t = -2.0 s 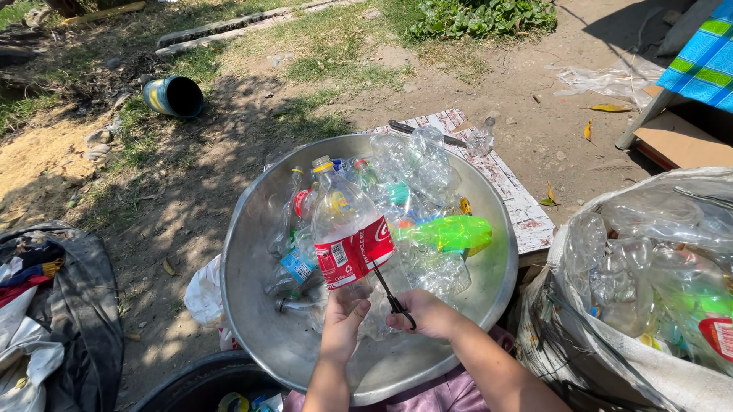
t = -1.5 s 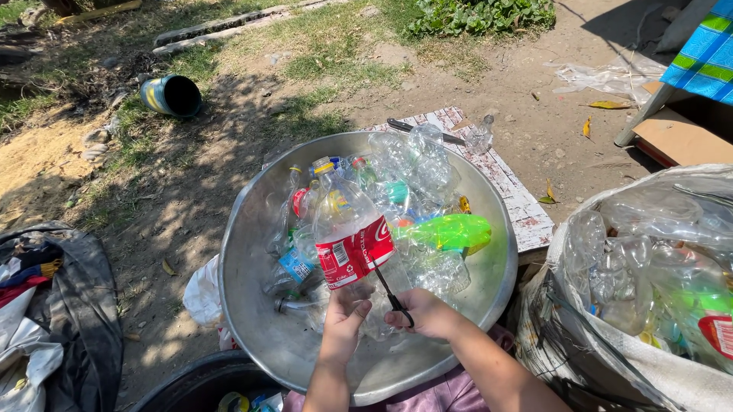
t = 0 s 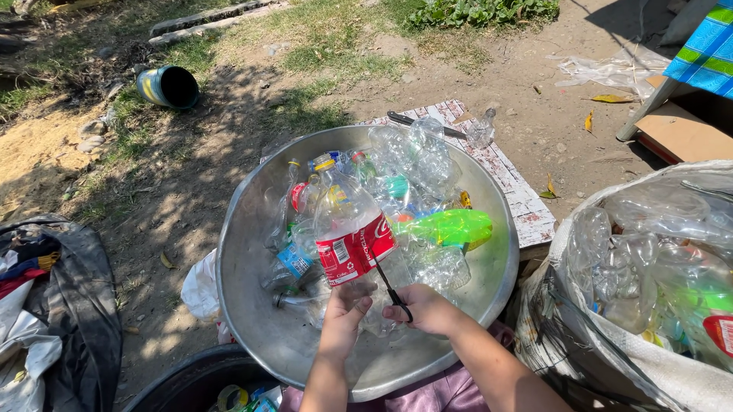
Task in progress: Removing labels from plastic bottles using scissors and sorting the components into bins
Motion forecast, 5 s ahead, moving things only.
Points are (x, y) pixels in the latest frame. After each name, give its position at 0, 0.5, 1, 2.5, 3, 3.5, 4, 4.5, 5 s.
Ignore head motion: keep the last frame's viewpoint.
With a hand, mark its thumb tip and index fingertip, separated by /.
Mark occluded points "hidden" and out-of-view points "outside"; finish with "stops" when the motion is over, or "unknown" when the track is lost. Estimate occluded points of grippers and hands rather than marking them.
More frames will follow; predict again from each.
large clear plastic bottle with yellow neck ring: (353, 241) (356, 241) (352, 236) (357, 240) (364, 246) (365, 245) (370, 249) stops
red Coca-Cola label: (355, 248) (357, 249) (353, 244) (358, 250) (366, 255) (366, 253) (371, 256) stops

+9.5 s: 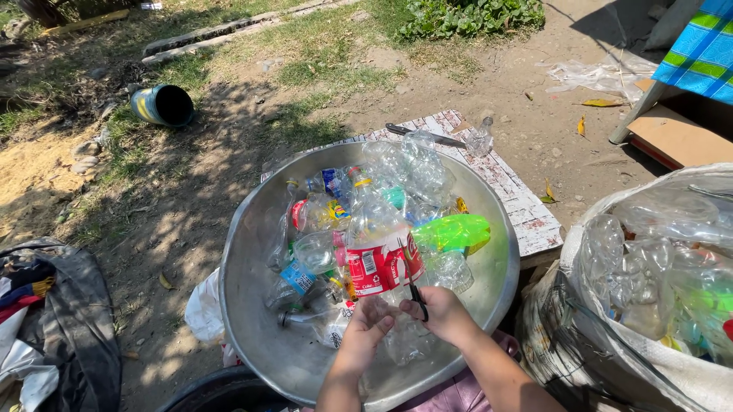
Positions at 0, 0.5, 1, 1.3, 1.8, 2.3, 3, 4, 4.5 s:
black-handled scissors: (413, 290) (405, 306) (406, 326) (410, 326) (385, 297) (387, 293) (399, 285) stops
large clear plastic bottle with yellow neck ring: (383, 260) (381, 263) (360, 254) (343, 247) (330, 252) (359, 260) (368, 264) (370, 267) (372, 268)
red Coca-Cola label: (384, 267) (383, 265) (362, 256) (344, 247) (330, 252) (359, 261) (369, 266) stops
left hand: (390, 322)/(384, 304) (388, 319)/(381, 302) (369, 308)/(362, 295) (352, 300)/(350, 287) (341, 300)/(339, 288) (362, 313)/(359, 296) (371, 318)/(367, 302) (372, 321)/(367, 305) (374, 323)/(370, 302)
right hand: (401, 303)/(413, 315) (394, 325)/(412, 335) (396, 348)/(416, 352) (405, 350)/(423, 353) (386, 308)/(390, 335) (381, 307)/(395, 329) (391, 298)/(400, 313) (389, 303)/(398, 313) (393, 298)/(403, 312)

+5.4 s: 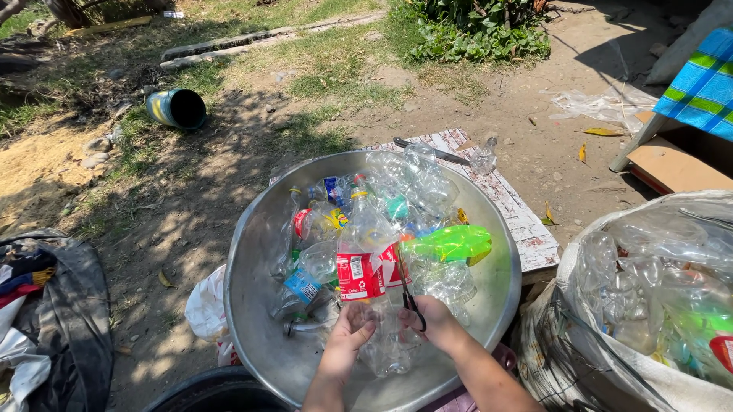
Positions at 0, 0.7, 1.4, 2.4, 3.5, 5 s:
large clear plastic bottle with yellow neck ring: (372, 272) (370, 272) (365, 277) (375, 289) (363, 293) (364, 292)
red Coca-Cola label: (371, 274) (370, 272) (350, 273) (357, 286) (339, 293) (339, 290)
left hand: (373, 326)/(368, 305) (371, 324)/(367, 307) (367, 322)/(360, 301) (338, 307)/(361, 297) (342, 310)/(357, 307) (341, 306)/(348, 299)
right hand: (399, 312)/(405, 324) (398, 317)/(406, 323) (399, 309)/(402, 314) (402, 303)/(409, 288) (405, 300)/(415, 275) (405, 284)/(395, 285)

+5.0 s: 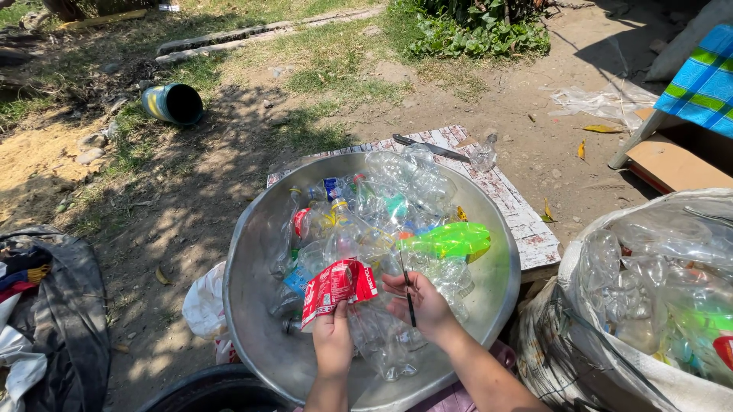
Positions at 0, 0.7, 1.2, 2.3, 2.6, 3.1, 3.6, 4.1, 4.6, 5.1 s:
black-handled scissors: (408, 293) (408, 297) (408, 297) (408, 300) (408, 300) (409, 297) (413, 298) (408, 295) (412, 287) (421, 273)
large clear plastic bottle with yellow neck ring: (364, 291) (368, 292) (368, 292) (368, 293) (369, 293) (369, 265) stops
red Coca-Cola label: (339, 288) (340, 289) (340, 290) (340, 294) (340, 294) (366, 321) (366, 315) (364, 307) (341, 308) (341, 299)
left hand: (342, 304)/(348, 297) (346, 304)/(352, 298) (349, 306)/(356, 304) (355, 311)/(361, 304) (356, 311)/(362, 309) (381, 334)/(386, 315) (381, 337)/(385, 318) (345, 306)/(348, 296) (296, 304)/(303, 290) (285, 304)/(285, 291)
right hand: (406, 282)/(396, 284) (408, 280)/(389, 285) (405, 286)/(397, 288) (407, 285)/(396, 288) (406, 286)/(394, 287) (390, 315)/(397, 293) (394, 313)/(399, 292) (391, 320)/(395, 297) (396, 313)/(401, 296) (406, 287)/(411, 278)

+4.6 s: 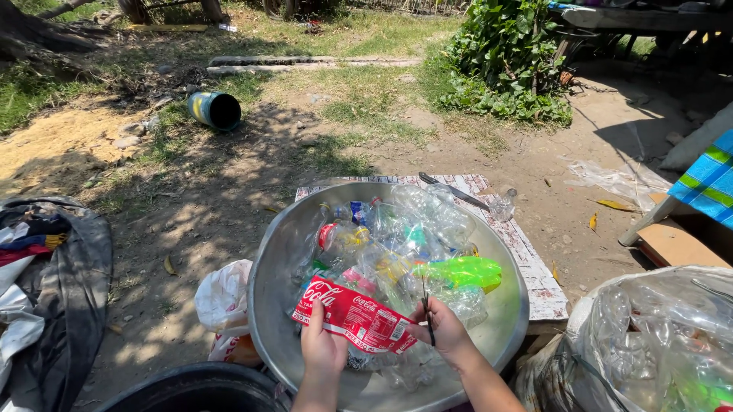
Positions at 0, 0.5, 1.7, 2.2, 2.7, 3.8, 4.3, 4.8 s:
black-handled scissors: (427, 309) (437, 298) (438, 287) (433, 284) (350, 278) (208, 379) (217, 381) (218, 384)
red Coca-Cola label: (356, 317) (357, 309) (341, 328) (330, 330) (236, 366) outside outside outside
left hand: (315, 304)/(324, 292) (305, 302)/(307, 290) (265, 355)/(262, 339) (247, 366)/(240, 345) outside outside outside outside
right hand: (408, 332)/(416, 316) (421, 309)/(426, 302) (422, 298)/(433, 292) (415, 293)/(424, 283) (334, 297)/(340, 277) (208, 396)/(197, 364) (224, 394)/(216, 369) (227, 399)/(223, 368)

